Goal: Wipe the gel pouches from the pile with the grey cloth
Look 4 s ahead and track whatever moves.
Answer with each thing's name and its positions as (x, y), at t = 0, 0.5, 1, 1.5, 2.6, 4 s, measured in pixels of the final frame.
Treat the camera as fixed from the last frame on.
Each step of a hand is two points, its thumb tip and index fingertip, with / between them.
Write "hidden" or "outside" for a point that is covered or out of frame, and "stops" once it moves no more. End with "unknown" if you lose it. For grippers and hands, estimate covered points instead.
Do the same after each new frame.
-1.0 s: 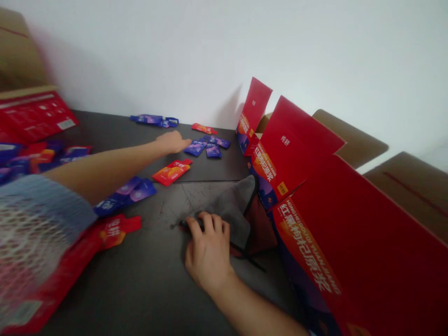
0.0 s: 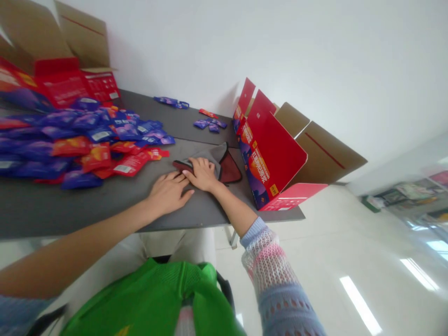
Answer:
grey cloth with reddish-brown underside: (214, 163) (220, 164) (204, 161) (212, 160) (226, 159) (222, 150)
red gel pouch: (199, 164) (193, 177) (195, 179) (197, 175) stops
left hand: (192, 191)/(193, 179) (182, 193)/(193, 178) (187, 189)/(193, 175) (182, 189)/(188, 175) (186, 188)/(194, 184) (186, 189)/(196, 184)
right hand: (184, 171)/(189, 160) (189, 166)/(194, 156) (192, 168)/(197, 178) (233, 147)/(225, 144) (206, 159)/(212, 153) (216, 152)/(215, 148)

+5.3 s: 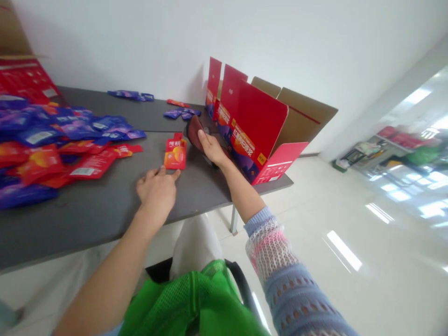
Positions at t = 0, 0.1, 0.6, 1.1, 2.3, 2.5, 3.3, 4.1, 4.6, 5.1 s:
grey cloth with reddish-brown underside: (200, 133) (197, 137) (185, 157) (207, 138) (214, 133) (201, 145) (197, 148) (197, 145) (197, 136) (188, 147)
red gel pouch: (175, 153) (177, 158) (177, 158) (177, 158) (176, 157) (176, 158) (174, 165) (176, 160) stops
right hand: (199, 129)/(191, 137) (199, 129)/(190, 137) (178, 151)/(183, 164) (229, 123)/(219, 117) (230, 121)/(226, 120) (183, 143)/(182, 143) (174, 156)/(173, 150) (188, 148)/(192, 159) (206, 129)/(196, 138) (170, 162)/(167, 149)

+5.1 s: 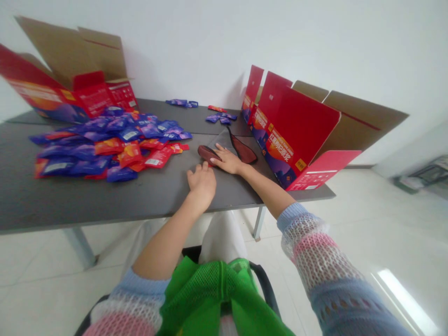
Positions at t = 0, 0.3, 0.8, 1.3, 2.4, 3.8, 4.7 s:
left hand: (207, 173)/(210, 171) (206, 173)/(209, 172) (205, 174)/(212, 173) (202, 176)/(210, 177) (197, 188)/(204, 178) (207, 163)/(214, 156) (202, 156)/(210, 153)
right hand: (209, 160)/(208, 149) (206, 149)/(206, 143) (217, 161)/(213, 152) (209, 152)/(208, 146) (223, 156)/(218, 163) (210, 160)/(208, 148) (209, 164)/(203, 154)

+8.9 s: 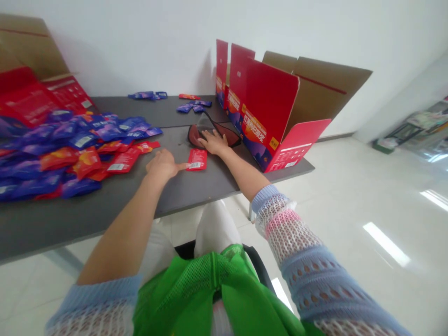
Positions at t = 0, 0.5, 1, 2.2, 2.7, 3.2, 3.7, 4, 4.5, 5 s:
grey cloth with reddish-brown underside: (209, 133) (206, 140) (206, 138) (187, 140) (191, 137) (208, 130) (196, 139) (212, 133) (206, 128) (196, 138)
red gel pouch: (197, 160) hidden hidden hidden hidden (186, 152) (183, 152) (181, 152) (182, 148) (183, 161)
right hand: (197, 140)/(201, 132) (192, 162)/(194, 136) (194, 164)/(190, 141) (183, 157)/(177, 151) (187, 151)/(184, 144) (200, 141)/(198, 136) (183, 160)/(177, 146) (194, 147)/(194, 136) (199, 132)/(197, 131) (185, 155)/(182, 142)

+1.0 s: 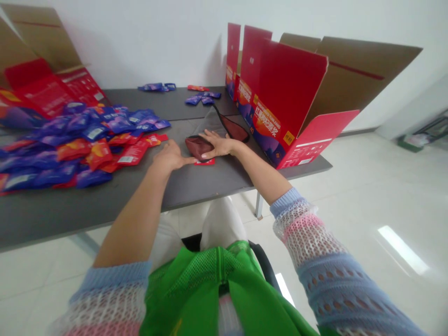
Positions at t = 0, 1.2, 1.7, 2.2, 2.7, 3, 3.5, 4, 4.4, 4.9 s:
grey cloth with reddish-brown underside: (214, 132) (195, 133) (199, 130) (217, 123) (205, 133) (220, 126) (215, 121) (204, 131) (222, 124) (222, 120)
red gel pouch: hidden hidden hidden (194, 145) (191, 146) (189, 146) (190, 141) (191, 155) (193, 145) (186, 138)
right hand: (201, 158)/(198, 134) (191, 150)/(185, 144) (194, 145)/(191, 137) (209, 134)/(207, 129) (190, 154)/(185, 140) (201, 141)/(202, 129) (207, 125)/(206, 124) (192, 149)/(190, 135) (203, 138)/(207, 127) (216, 118)/(212, 120)

